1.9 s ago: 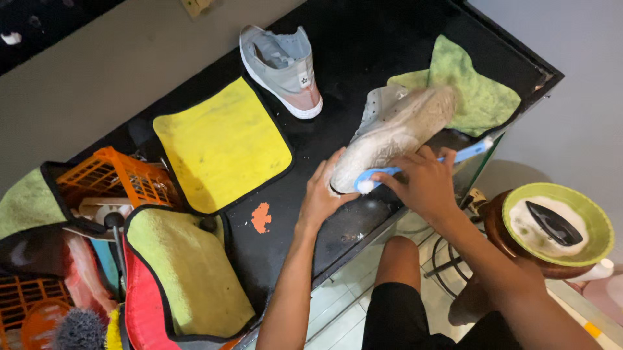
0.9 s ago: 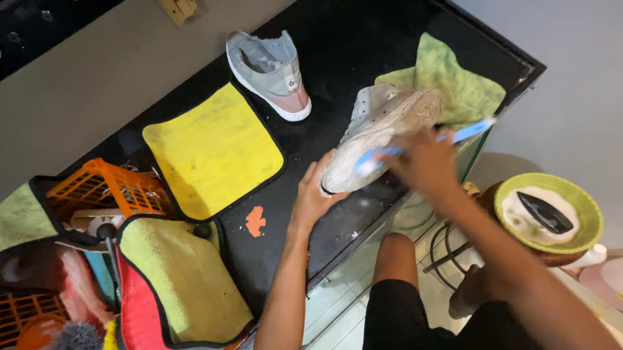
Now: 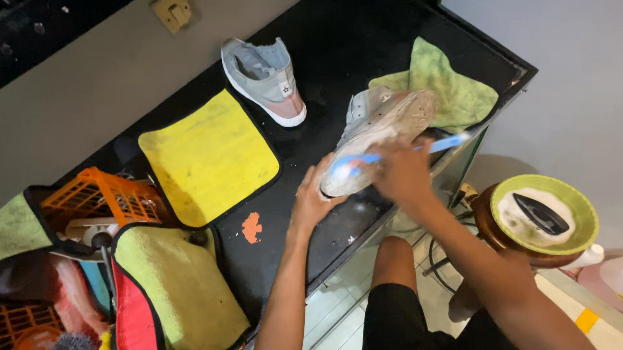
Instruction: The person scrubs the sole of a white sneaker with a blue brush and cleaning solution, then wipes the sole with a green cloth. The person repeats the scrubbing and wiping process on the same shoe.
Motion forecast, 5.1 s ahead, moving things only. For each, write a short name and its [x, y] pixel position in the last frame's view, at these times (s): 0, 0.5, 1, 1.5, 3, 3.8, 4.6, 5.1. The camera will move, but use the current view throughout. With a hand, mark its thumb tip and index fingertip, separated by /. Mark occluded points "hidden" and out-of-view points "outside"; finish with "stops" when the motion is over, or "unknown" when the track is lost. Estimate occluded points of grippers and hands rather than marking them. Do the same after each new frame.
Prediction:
blue long-handled brush: [401, 153] [450, 143] [443, 150] [422, 165] [459, 142] [427, 148] [397, 152] [385, 155]
right hand: [358, 164]/[367, 157] [405, 151]/[418, 146] [400, 164]/[409, 156] [379, 179]/[389, 171] [415, 147]/[427, 143] [387, 152]/[397, 148] [345, 178]/[356, 167] [337, 183]/[349, 168]

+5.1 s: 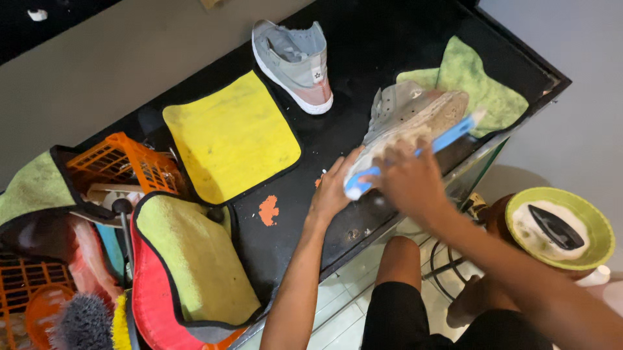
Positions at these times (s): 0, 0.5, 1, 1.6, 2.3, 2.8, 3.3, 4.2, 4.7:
sneaker with dirty soapy white sole: [409, 122] [406, 126] [404, 131] [407, 132] [404, 134] [412, 124] [409, 128] [408, 125] [407, 131]
blue long-handled brush: [416, 154] [437, 142] [468, 125] [458, 134] [478, 131] [420, 155] [424, 159] [423, 143] [424, 163]
right hand: [364, 176]/[376, 163] [375, 163]/[391, 149] [407, 134]/[423, 131] [411, 139]/[422, 135] [434, 132]/[443, 130] [369, 177]/[380, 167] [372, 180]/[384, 168] [372, 162]/[388, 155] [371, 182]/[385, 175]

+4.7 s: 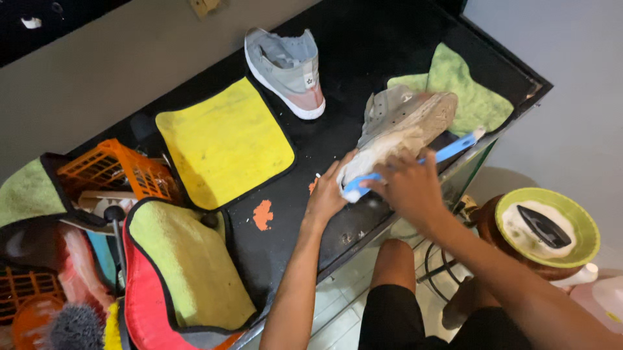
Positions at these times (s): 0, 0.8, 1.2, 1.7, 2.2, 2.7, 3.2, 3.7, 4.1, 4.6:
sneaker with dirty soapy white sole: [397, 132] [400, 133] [397, 134] [401, 133] [398, 135] [401, 130] [400, 132] [406, 125] [401, 125] [406, 123]
blue long-handled brush: [415, 163] [452, 177] [450, 162] [466, 139] [479, 133] [450, 141] [477, 130] [428, 141] [461, 127] [419, 158]
right hand: [364, 183]/[377, 176] [410, 176]/[417, 172] [408, 166]/[415, 160] [423, 144]/[432, 142] [431, 134]/[448, 136] [408, 149]/[418, 141] [435, 130]/[444, 128] [379, 153]/[392, 148] [413, 133]/[424, 130] [366, 175]/[381, 168]

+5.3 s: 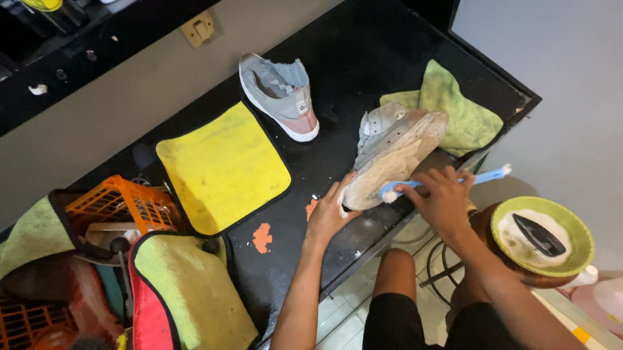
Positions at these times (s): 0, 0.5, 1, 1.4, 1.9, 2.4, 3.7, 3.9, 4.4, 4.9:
blue long-handled brush: [446, 182] [448, 173] [449, 174] [467, 160] [453, 156] [473, 148] [440, 161] [415, 180] [470, 159] [466, 159]
right hand: [401, 189]/[415, 183] [408, 184]/[416, 177] [408, 189]/[417, 180] [424, 174]/[437, 168] [415, 164]/[423, 158] [435, 147]/[444, 145] [393, 166]/[407, 163] [372, 191]/[383, 184] [432, 161]/[443, 154] [426, 167]/[433, 162]

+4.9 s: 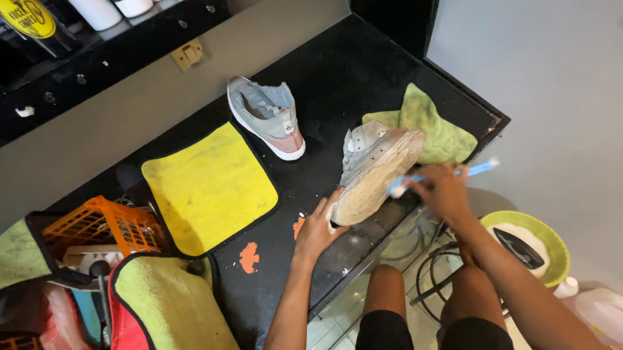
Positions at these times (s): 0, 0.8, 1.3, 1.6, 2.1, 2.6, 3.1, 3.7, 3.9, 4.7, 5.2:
blue long-handled brush: [444, 175] [437, 167] [460, 151] [451, 161] [419, 170] [444, 156] [428, 163] [424, 168] [437, 166] [404, 182] [419, 173]
right hand: [407, 183]/[413, 178] [408, 165]/[414, 163] [430, 142]/[435, 144] [417, 162]/[425, 159] [384, 179]/[392, 175] [415, 159]/[419, 153] [396, 167]/[403, 167] [391, 173]/[393, 167] [400, 168]/[410, 166] [366, 185]/[376, 184] [382, 179]/[390, 172]

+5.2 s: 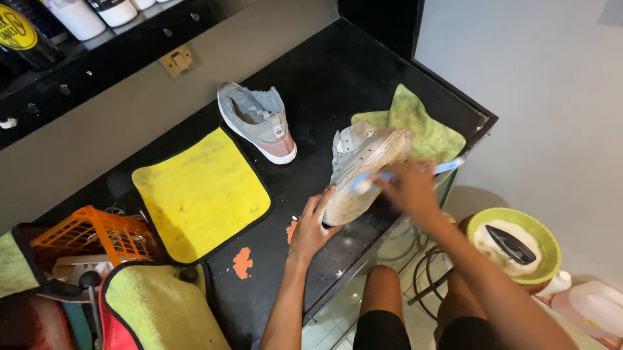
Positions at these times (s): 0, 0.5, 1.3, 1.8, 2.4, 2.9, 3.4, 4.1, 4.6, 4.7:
blue long-handled brush: [409, 173] [456, 148] [446, 144] [437, 154] [445, 152] [441, 157] [448, 153] [448, 153] [446, 148] [458, 140]
right hand: [373, 181]/[380, 173] [421, 142]/[429, 142] [420, 144]/[419, 136] [406, 165]/[410, 160] [411, 163]/[418, 156] [409, 167]/[413, 160] [413, 160]/[419, 156] [414, 161]/[418, 155] [412, 154]/[416, 149] [424, 141]/[429, 137]

